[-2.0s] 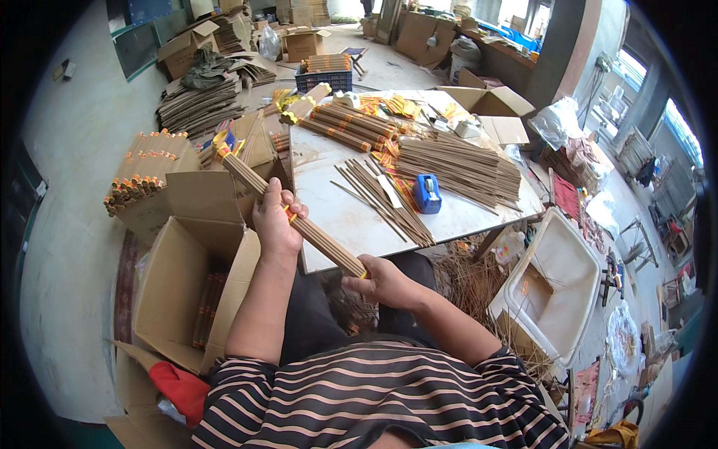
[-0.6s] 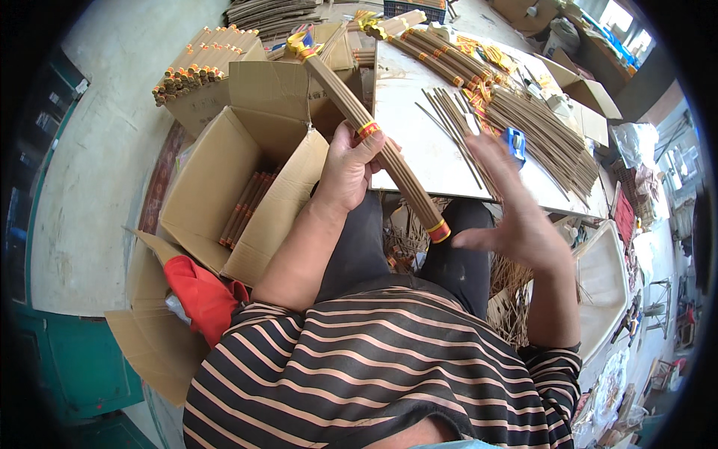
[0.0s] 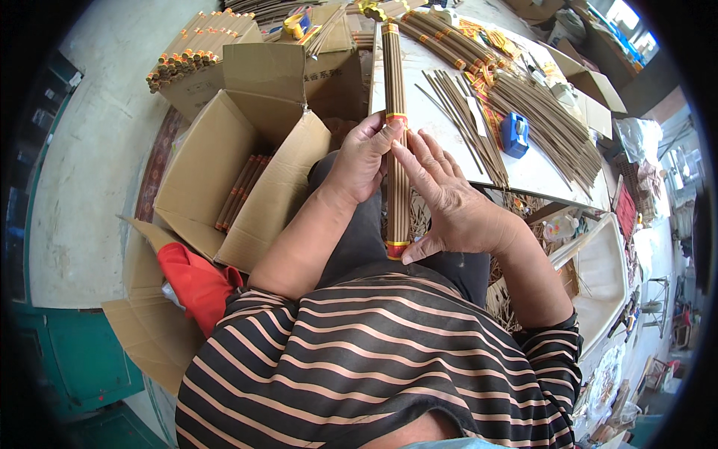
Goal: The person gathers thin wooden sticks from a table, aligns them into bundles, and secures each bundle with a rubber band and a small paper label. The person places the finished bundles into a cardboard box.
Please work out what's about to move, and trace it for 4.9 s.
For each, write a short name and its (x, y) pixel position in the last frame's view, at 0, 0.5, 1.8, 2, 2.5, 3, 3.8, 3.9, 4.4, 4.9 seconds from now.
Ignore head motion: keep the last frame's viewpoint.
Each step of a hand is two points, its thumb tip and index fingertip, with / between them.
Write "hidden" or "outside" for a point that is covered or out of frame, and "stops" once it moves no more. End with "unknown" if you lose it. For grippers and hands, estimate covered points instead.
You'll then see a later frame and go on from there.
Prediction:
stick bundle with red and yellow bands: (396, 119) (402, 130) (295, 95) (248, 120) (260, 186) (258, 191) hidden hidden hidden hidden
left hand: (395, 120)/(403, 120) (398, 133)/(411, 131) (301, 78)/(306, 76) (254, 102)/(256, 102) (267, 190)/(261, 184) (265, 196)/(262, 192) (262, 217)/(261, 215) (263, 216)/(262, 213) (257, 210)/(256, 207) (234, 104)/(231, 98)
right hand: (407, 259)/(397, 142) (417, 219)/(436, 104) (461, 181)/(483, 117) (446, 188)/(463, 137) (440, 177)/(452, 141) (450, 185)/(445, 146) (451, 185)/(459, 156) (455, 185)/(463, 156) (500, 173)/(509, 161) (488, 142)/(496, 137)

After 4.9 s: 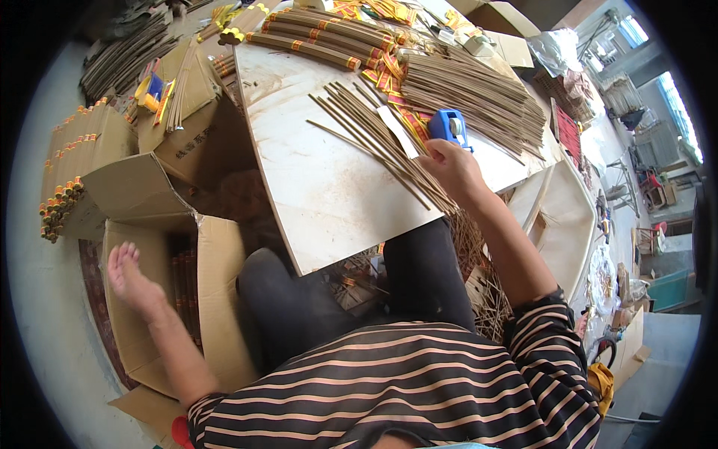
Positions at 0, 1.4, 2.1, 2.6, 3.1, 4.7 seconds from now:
large bunch of thin wooden sticks: hidden hidden (474, 82) (466, 88) (476, 85) (389, 117)
left hand: (125, 254)/(119, 245) (370, 173)/(373, 169) (369, 173)/(375, 169) (366, 173)/(372, 170) (364, 174)/(371, 169) (420, 121)/(406, 111)
right hand: (423, 161)/(430, 147) (486, 106)/(487, 89) (482, 107)/(481, 90) (482, 107)/(480, 98) (485, 102)/(487, 96) (339, 168)/(341, 130)

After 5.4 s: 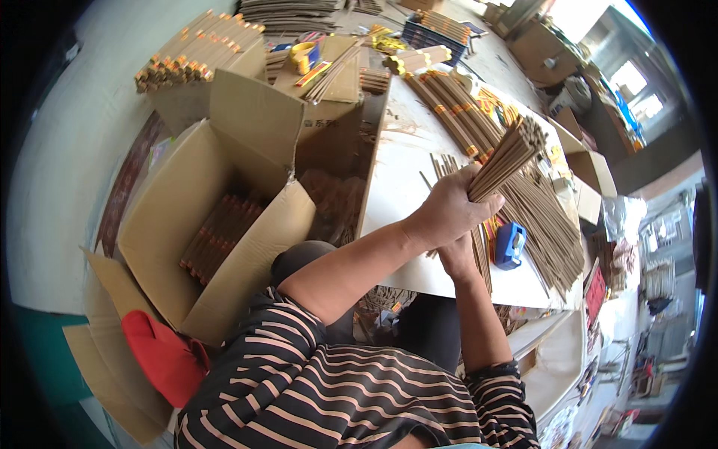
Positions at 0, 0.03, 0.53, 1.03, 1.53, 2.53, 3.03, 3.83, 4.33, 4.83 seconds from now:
large bunch of thin wooden sticks: (473, 195) (468, 191) (394, 220) (386, 229) (384, 230) (388, 233) stops
left hand: (499, 204)/(492, 197) (493, 195)/(485, 192) (411, 176)/(405, 183) (395, 175)/(391, 183) (388, 170)/(385, 180) (376, 173)/(401, 167) (378, 176)/(405, 169) (367, 164)/(401, 162) (367, 161)/(400, 159) (378, 175)/(404, 168)
right hand: (422, 232)/(428, 221) (420, 235)/(426, 225) (390, 276)/(396, 272) (380, 285)/(385, 284) (381, 286)/(385, 289) (390, 292)/(380, 287) (401, 283)/(378, 282) (406, 280)/(378, 271) (405, 277)/(377, 274) (410, 272)/(374, 271)

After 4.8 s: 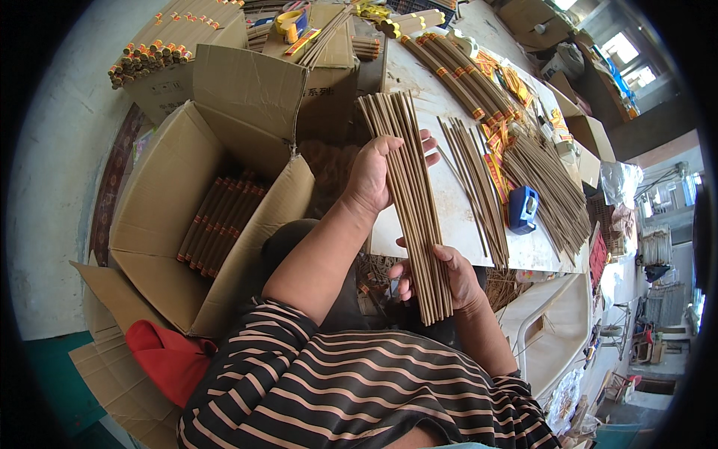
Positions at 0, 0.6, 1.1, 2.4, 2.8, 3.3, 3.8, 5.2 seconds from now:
large bunch of thin wooden sticks: (415, 205) (411, 205) (408, 201) (405, 199) (405, 199) (408, 203) (429, 195) (437, 186)
left hand: (397, 140)/(422, 133) (406, 138)/(408, 128) (410, 142)/(408, 136) (417, 148)/(408, 149) (413, 144)/(409, 151) (412, 140)/(407, 153) (426, 138)/(427, 156) (435, 140)/(442, 159)
right hand: (437, 243)/(398, 244) (426, 254)/(398, 245) (413, 252)/(409, 258) (399, 256)/(406, 252) (398, 257)/(408, 251) (402, 260)/(409, 258) (431, 272)/(436, 272) (567, 200)/(566, 198)

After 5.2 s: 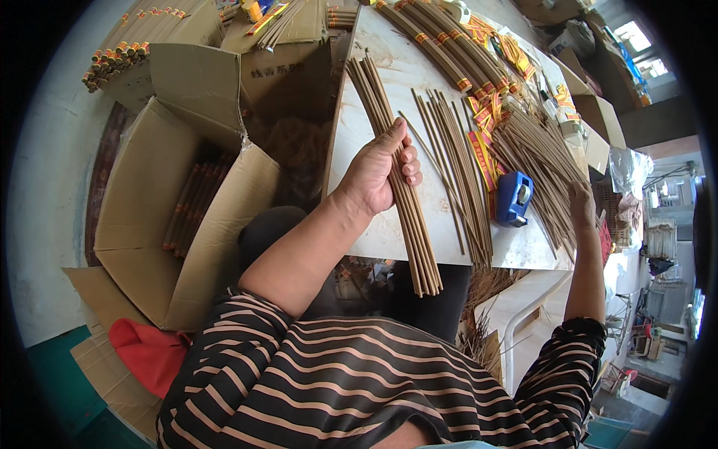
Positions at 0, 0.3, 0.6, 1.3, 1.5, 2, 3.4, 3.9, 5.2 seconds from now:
large bunch of thin wooden sticks: (398, 174) (397, 180) (398, 181) (380, 176) (379, 176) (381, 171) (443, 159) (400, 119) (365, 179)
small handful of thin wooden sticks: hidden (579, 164) (565, 157) (407, 166) (407, 164) (402, 163) hidden hidden hidden
left hand: (396, 118)/(406, 141) (395, 121)/(401, 144) (395, 121)/(397, 145) (373, 123)/(392, 130) (372, 122)/(386, 130) (379, 125)/(404, 136) (467, 178)/(466, 157) (432, 122)/(427, 119) (365, 98)/(370, 115)
right hand: (571, 188)/(571, 187) (584, 189)/(585, 189) (561, 182)/(555, 190) (416, 206)/(411, 216) (416, 205)/(411, 214) (405, 196)/(404, 209) (383, 178)/(400, 153) (375, 192)/(383, 176) (360, 262)/(366, 256)

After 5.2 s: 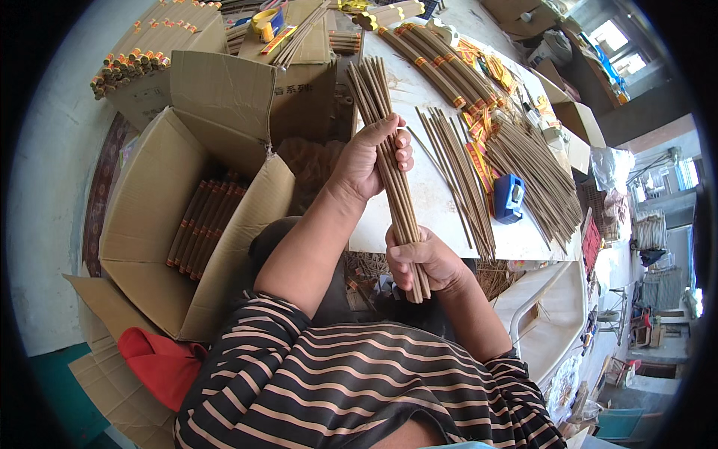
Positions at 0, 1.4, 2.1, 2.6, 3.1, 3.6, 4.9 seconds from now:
left hand: (393, 113)/(395, 127) (397, 122)/(390, 130) (402, 134)/(390, 143) (403, 134)/(393, 142) (407, 134)/(396, 144) (404, 136)/(394, 142) (400, 134)/(390, 137)
right hand: (390, 252)/(394, 248) (384, 261)/(394, 259) (388, 255)/(394, 254) (381, 240)/(390, 237) (383, 243)/(393, 240) (380, 236)/(391, 232) (378, 239)/(389, 234)

